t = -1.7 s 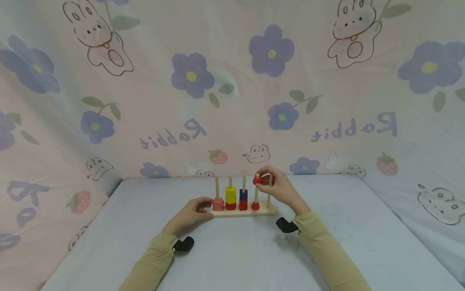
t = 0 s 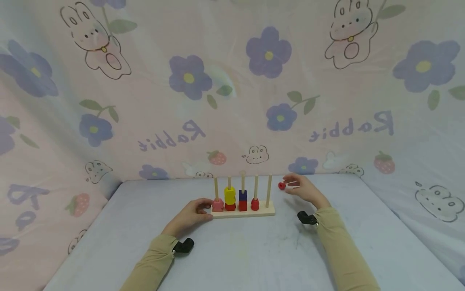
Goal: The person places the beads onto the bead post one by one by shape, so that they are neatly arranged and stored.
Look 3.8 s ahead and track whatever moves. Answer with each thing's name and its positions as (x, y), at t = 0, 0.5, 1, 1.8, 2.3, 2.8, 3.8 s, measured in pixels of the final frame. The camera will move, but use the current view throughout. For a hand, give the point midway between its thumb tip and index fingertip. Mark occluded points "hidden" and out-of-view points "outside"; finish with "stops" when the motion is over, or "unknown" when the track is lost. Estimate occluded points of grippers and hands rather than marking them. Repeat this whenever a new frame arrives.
red wooden bead: (282, 186) (282, 186) (282, 187) (284, 177) (282, 161) (261, 170) (256, 196)
right hand: (287, 186) (286, 187) (283, 189) (284, 180) (284, 162) (263, 171) (258, 197)

